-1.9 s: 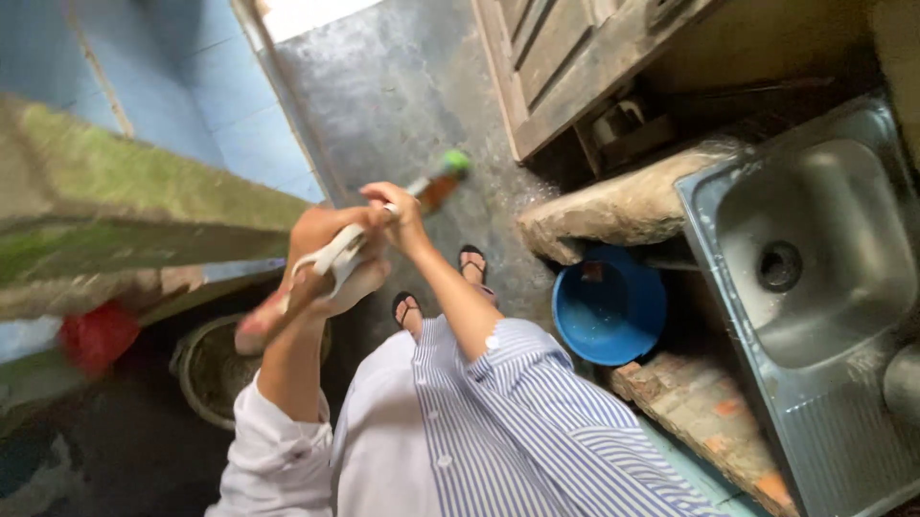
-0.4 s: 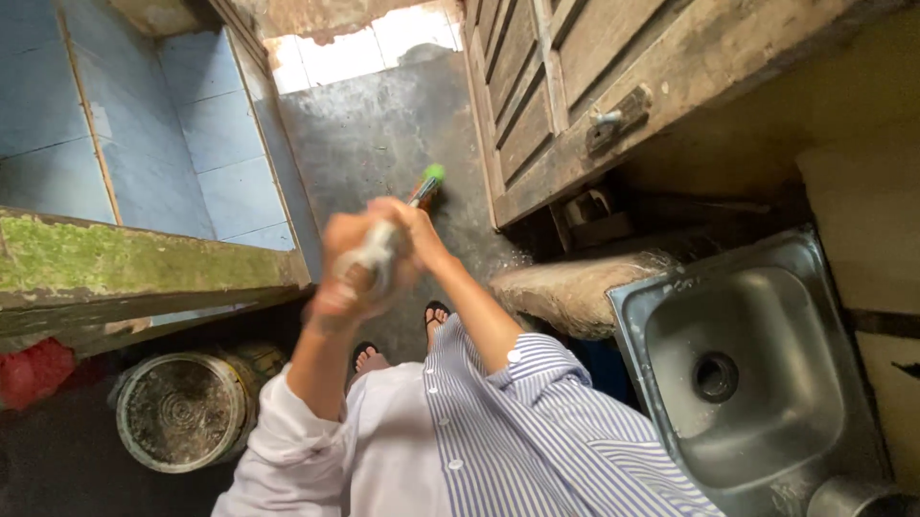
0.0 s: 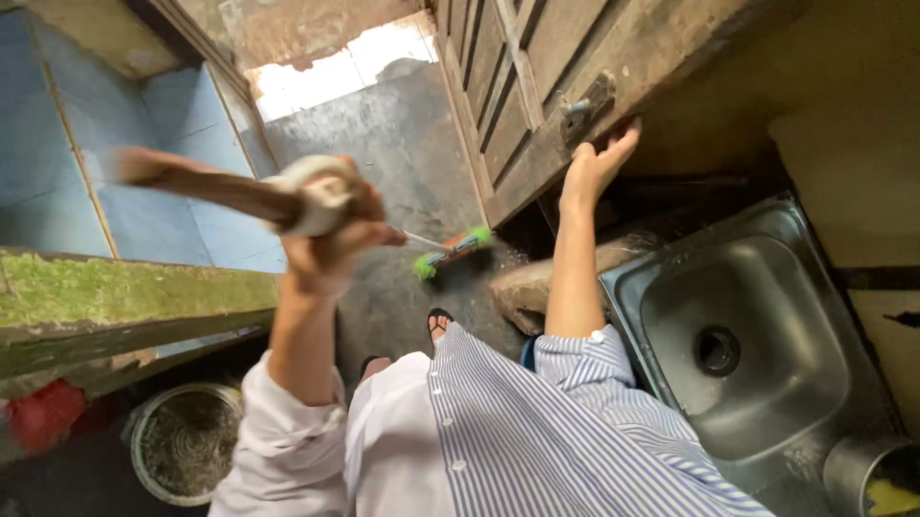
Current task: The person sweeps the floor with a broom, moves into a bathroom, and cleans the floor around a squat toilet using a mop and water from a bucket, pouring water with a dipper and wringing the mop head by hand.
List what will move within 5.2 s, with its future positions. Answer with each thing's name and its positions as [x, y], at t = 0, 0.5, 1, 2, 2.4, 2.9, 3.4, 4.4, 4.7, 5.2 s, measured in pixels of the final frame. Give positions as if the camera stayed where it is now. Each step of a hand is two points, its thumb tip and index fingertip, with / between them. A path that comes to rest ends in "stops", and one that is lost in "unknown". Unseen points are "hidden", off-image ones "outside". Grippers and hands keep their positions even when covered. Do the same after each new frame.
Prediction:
wooden-handled broom with green and orange bristles: [391, 233] [382, 278] [456, 256] [495, 182] [480, 231] [450, 254] [314, 270] [154, 269] [264, 274] [238, 313]
weathered wooden panel door: [532, 86] [521, 95] [492, 9] [492, 9] [492, 9] [492, 9] [492, 9] [424, 149] [576, 26] [576, 26]
left hand: [384, 223]/[359, 205] [391, 265]/[378, 243] [477, 215]/[462, 190] [498, 252]/[503, 226] [450, 264]/[464, 246] [429, 297]/[404, 285] [235, 292]/[193, 277] [32, 241]/outside [72, 216]/[107, 165] [123, 326]/[121, 324]
right hand: [584, 148]/[634, 117] [584, 138]/[621, 99] [418, 276]/[426, 234] [473, 186]/[482, 185] [453, 223]/[464, 239] [443, 234]/[452, 249] [299, 261]/[319, 256] [481, 127]/[500, 85] [287, 294]/[308, 267] [253, 311]/[266, 308]

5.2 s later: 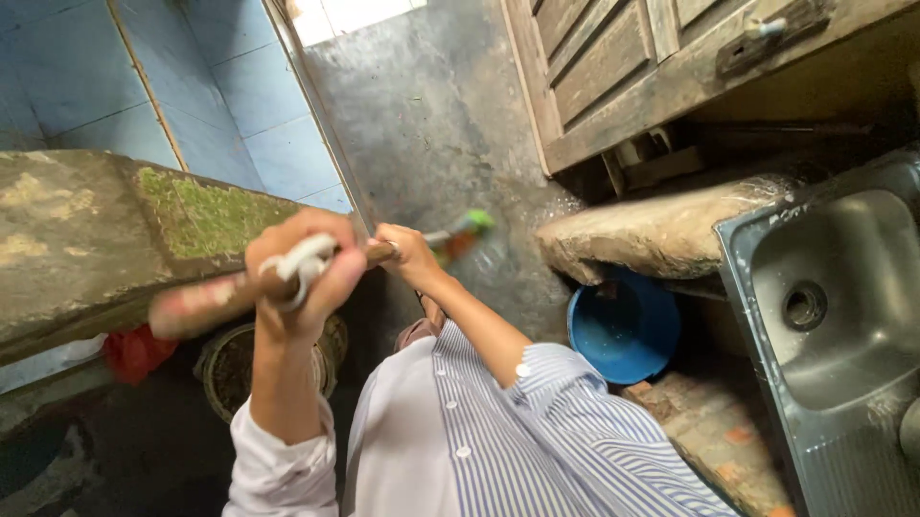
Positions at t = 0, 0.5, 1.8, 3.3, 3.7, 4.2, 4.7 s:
wooden-handled broom with green and orange bristles: [394, 248] [361, 184] [359, 17] outside outside outside outside
left hand: [356, 255]/[348, 252] [329, 279]/[332, 264] outside outside outside outside outside
right hand: [372, 249]/[384, 246] [338, 178]/[357, 188] [341, 82]/[364, 79] outside outside outside outside

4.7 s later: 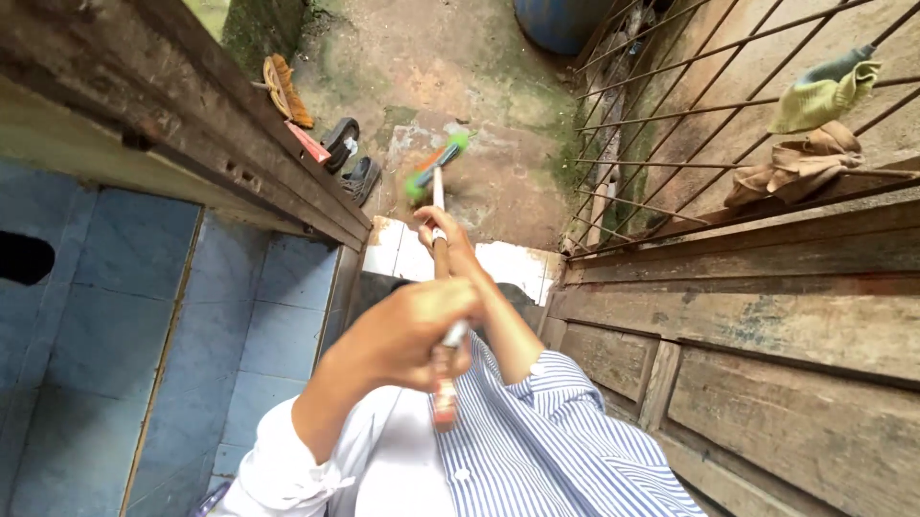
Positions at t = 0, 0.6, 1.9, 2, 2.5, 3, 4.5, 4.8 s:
wooden-handled broom with green and orange bristles: [438, 234] [439, 161] [468, 15] [483, 32] [444, 13] outside outside [448, 56]
left hand: [464, 346]/[464, 321] [381, 148]/[370, 139] outside outside/[443, 0] [507, 7]/outside outside outside outside
right hand: [430, 242]/[416, 218] [432, 194]/[424, 186] [453, 74]/[451, 52] [470, 87]/[464, 69] [419, 69]/[415, 59] [417, 62]/[409, 49] [410, 70]/[424, 74] [442, 126]/[451, 128]

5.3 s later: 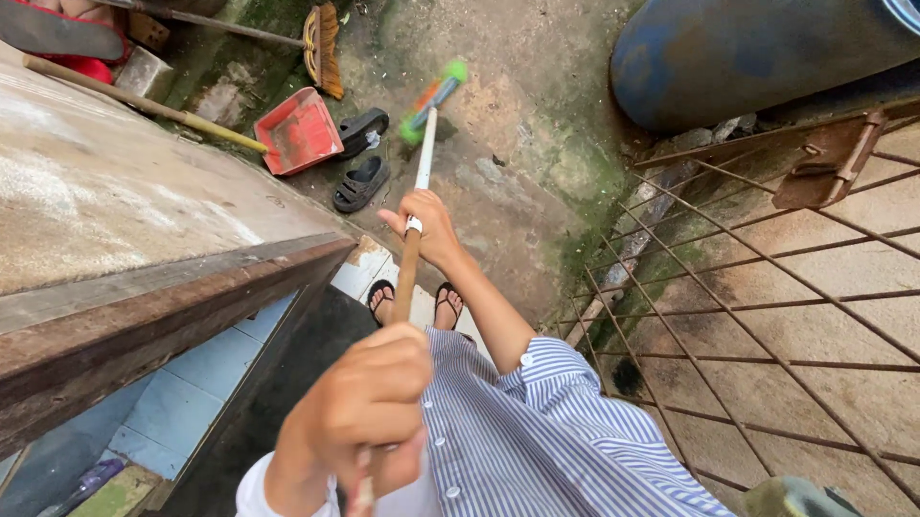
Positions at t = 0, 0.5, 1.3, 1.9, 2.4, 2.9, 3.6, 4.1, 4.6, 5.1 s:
wooden-handled broom with green and orange bristles: [414, 225] [442, 304] [333, 374] [375, 302] outside outside outside outside outside outside
left hand: [409, 451]/[377, 432] [394, 438]/[368, 411] outside [289, 455]/[303, 452] outside outside outside outside outside outside
right hand: [382, 222]/[407, 224] [422, 285]/[436, 302] [341, 353]/[344, 338] [400, 291]/[391, 283] [309, 454]/[293, 447] [339, 509]/[325, 497] outside outside outside outside

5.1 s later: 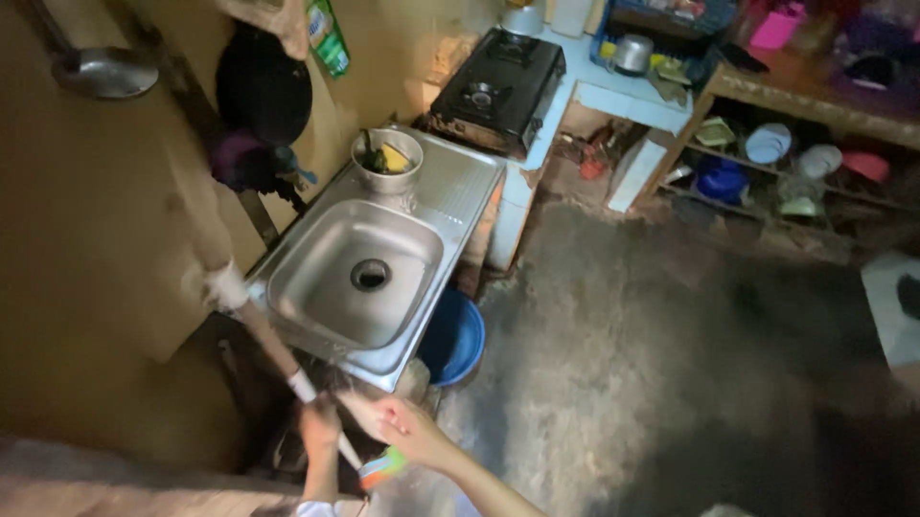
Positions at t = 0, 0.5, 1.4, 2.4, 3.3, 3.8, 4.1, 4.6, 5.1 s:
wooden-handled broom with green and orange bristles: [302, 386] [277, 398] hidden hidden hidden hidden hidden hidden hidden
grey-handled string mop with green clamp: [908, 297] [908, 297] [908, 297] [908, 297] [908, 297] [908, 297] [908, 297] [908, 297] outside
left hand: [326, 388]/[332, 400] [369, 386]/[337, 398] [528, 229]/[541, 239] [697, 114]/[706, 122] [863, 109]/[871, 122] outside outside outside outside
right hand: [379, 426]/[379, 408] [476, 384]/[470, 385] [528, 232]/[526, 248] [691, 113]/[685, 129] [857, 108]/[834, 120] outside outside outside outside

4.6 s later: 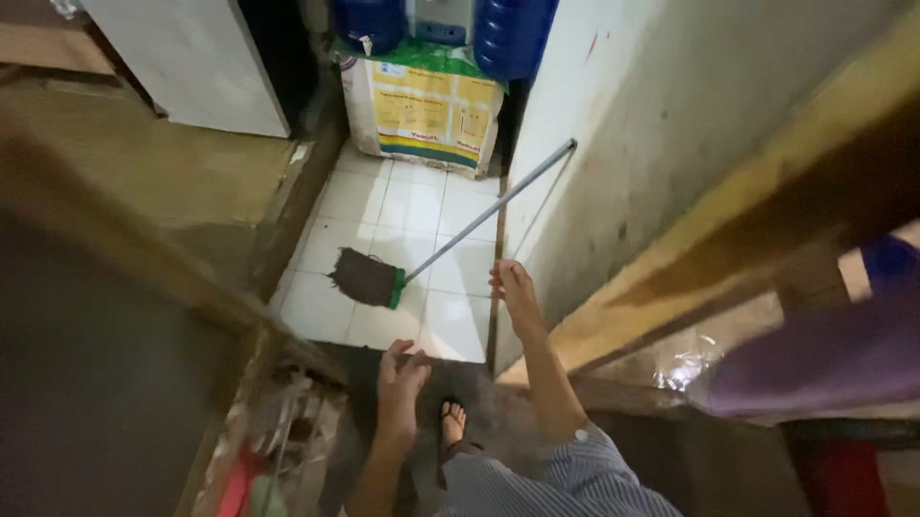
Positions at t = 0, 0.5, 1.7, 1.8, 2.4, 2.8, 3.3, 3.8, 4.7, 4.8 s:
grey-handled string mop with green clamp: [477, 220] [478, 220] [463, 352] [492, 387] outside [844, 449] [830, 313] [882, 277] [908, 217] [912, 217]
left hand: [419, 361]/[406, 339] [420, 263]/[412, 254] [460, 384]/[458, 350] [486, 413]/[482, 375] outside outside outside outside [898, 174]/[896, 172] [902, 166]/[901, 165]
right hand: [505, 264]/[495, 265] [523, 165]/[553, 169] [526, 347]/[518, 367] [551, 389]/[547, 405] outside outside [867, 350]/[888, 343] outside outside outside

